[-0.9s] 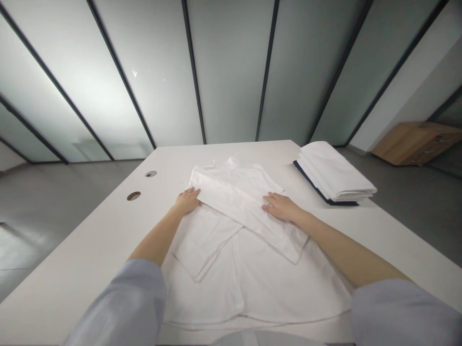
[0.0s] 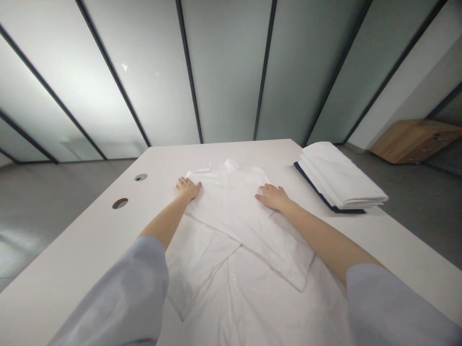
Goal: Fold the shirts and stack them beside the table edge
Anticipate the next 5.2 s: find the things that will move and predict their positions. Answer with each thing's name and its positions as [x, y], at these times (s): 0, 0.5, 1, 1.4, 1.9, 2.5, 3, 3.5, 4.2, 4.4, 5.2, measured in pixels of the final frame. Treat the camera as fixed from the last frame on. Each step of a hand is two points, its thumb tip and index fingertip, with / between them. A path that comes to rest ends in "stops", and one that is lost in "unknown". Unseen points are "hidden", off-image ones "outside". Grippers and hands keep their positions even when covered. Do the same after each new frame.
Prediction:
white long-sleeved shirt: [234, 234] [232, 230] [233, 232] [232, 228] [231, 227] [235, 240] [238, 244] [242, 280] [238, 261] stops
left hand: [200, 183]/[188, 179] [206, 192]/[196, 185] [225, 208]/[210, 195] [217, 198]/[209, 189] [217, 197]/[208, 188] [221, 208]/[209, 197] [212, 196]/[204, 187] [208, 191]/[204, 181] [210, 184]/[214, 186] [212, 183]/[213, 188] [213, 190]/[202, 182]
right hand: [257, 195]/[259, 189] [249, 193]/[252, 185] [245, 196]/[245, 187] [221, 224]/[222, 208] unknown

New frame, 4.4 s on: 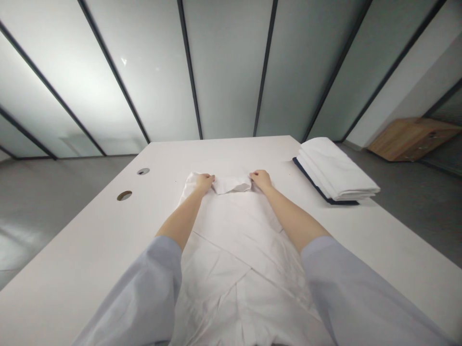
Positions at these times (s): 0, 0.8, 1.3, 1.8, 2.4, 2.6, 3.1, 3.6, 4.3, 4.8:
white long-sleeved shirt: [237, 252] [236, 252] [234, 252] [233, 229] [229, 197] [227, 189] stops
left hand: [212, 177]/[213, 182] [213, 184]/[203, 176] [233, 202]/[219, 190] [223, 187]/[217, 179] [229, 199]/[217, 188] [227, 191]/[216, 181] [224, 206]/[221, 196] [226, 213]/[224, 203] [229, 222]/[225, 204] [227, 213]/[225, 198]
right hand: [251, 175]/[249, 179] [244, 182]/[248, 175] [248, 182]/[247, 177] [239, 205]/[243, 192] [240, 183]/[244, 173] [240, 193]/[241, 186] [244, 201]/[246, 192] [241, 212]/[240, 212] [247, 216]/[251, 218] [234, 224]/[229, 210]

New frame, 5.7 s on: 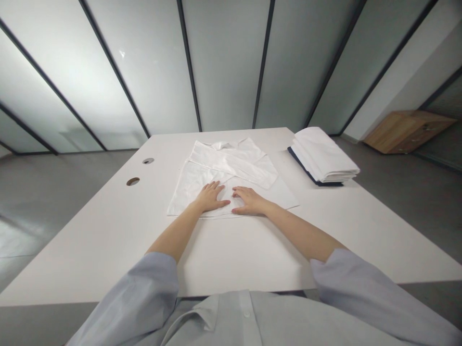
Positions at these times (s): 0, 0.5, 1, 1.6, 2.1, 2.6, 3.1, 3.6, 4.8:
white long-sleeved shirt: [229, 175] [229, 175] [229, 175] [228, 175] [228, 173] [229, 176] [230, 176] [232, 178] [231, 189]
left hand: [229, 203]/[224, 187] [229, 203]/[224, 195] [228, 202]/[230, 204] [233, 210]/[230, 204] [212, 210]/[225, 204] [173, 212]/[187, 201] [166, 202]/[171, 205] [169, 154]/[168, 154] [223, 176]/[213, 170]
right hand: [232, 213]/[232, 198] [232, 213]/[233, 201] [233, 215]/[237, 212] [236, 211]/[234, 208] [261, 203]/[252, 200] [292, 202]/[276, 195] [307, 185]/[300, 189] unknown

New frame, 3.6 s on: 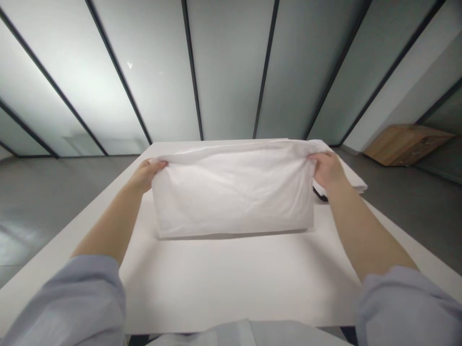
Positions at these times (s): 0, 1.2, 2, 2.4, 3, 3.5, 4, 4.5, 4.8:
white long-sleeved shirt: [234, 190] [232, 200] [232, 191] [232, 186] [232, 187] [230, 187] [228, 185] stops
left hand: [169, 165]/[168, 165] [224, 187]/[213, 180] [235, 196]/[224, 192] [228, 190]/[223, 184] [222, 196]/[214, 187] [195, 200]/[190, 190] [206, 211]/[205, 198] [213, 210]/[208, 196] [235, 221]/[225, 209]

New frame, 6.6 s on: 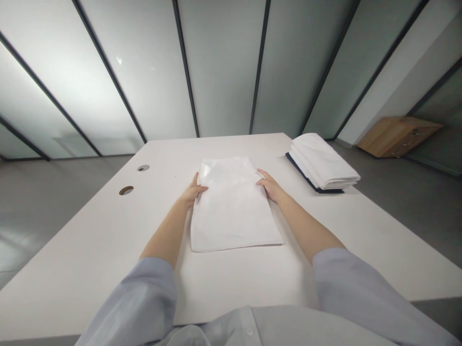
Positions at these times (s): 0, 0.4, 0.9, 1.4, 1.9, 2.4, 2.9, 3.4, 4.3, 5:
white long-sleeved shirt: [232, 199] [233, 203] [232, 202] [233, 204] [229, 168] [228, 179] [228, 180] [228, 178] [228, 179] [235, 178]
left hand: [209, 187]/[197, 174] [210, 188]/[209, 181] [209, 191]/[209, 181] [209, 186]/[209, 181] [203, 150]/[200, 149] [203, 196]/[205, 190] [199, 199]/[203, 189] [196, 192]/[195, 186] [192, 185]/[194, 184] [200, 192]/[198, 194]
right hand: [257, 184]/[255, 171] [256, 187]/[250, 178] [256, 190]/[249, 180] [260, 180]/[255, 176] [260, 145]/[260, 141] [259, 189]/[251, 180] [258, 194]/[252, 186] [259, 192]/[254, 187] [260, 191]/[255, 186] [264, 186]/[260, 182]

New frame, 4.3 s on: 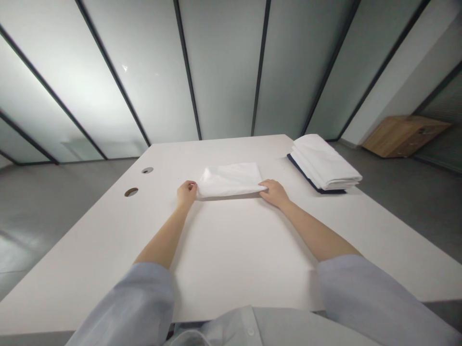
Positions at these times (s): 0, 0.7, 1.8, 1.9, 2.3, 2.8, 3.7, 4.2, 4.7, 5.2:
white long-sleeved shirt: [230, 181] [237, 179] [234, 180] [236, 181] [235, 185] [229, 186] [230, 188] [232, 188] [231, 190] [224, 192]
left hand: [195, 186]/[197, 186] [203, 193]/[201, 196] [208, 195]/[204, 184] [211, 200]/[207, 185] [210, 204]/[209, 185] [205, 197]/[206, 192] [200, 187]/[198, 188] [221, 190]/[220, 179] [227, 188]/[218, 181] [189, 181]/[185, 177]
right hand: [262, 192]/[257, 187] [265, 187]/[262, 183] [264, 191]/[257, 185] [264, 189]/[258, 185] [266, 187]/[263, 189] [257, 195]/[253, 189] [259, 184]/[261, 180] [248, 188]/[245, 179] [234, 187]/[238, 180] [234, 191]/[236, 186]

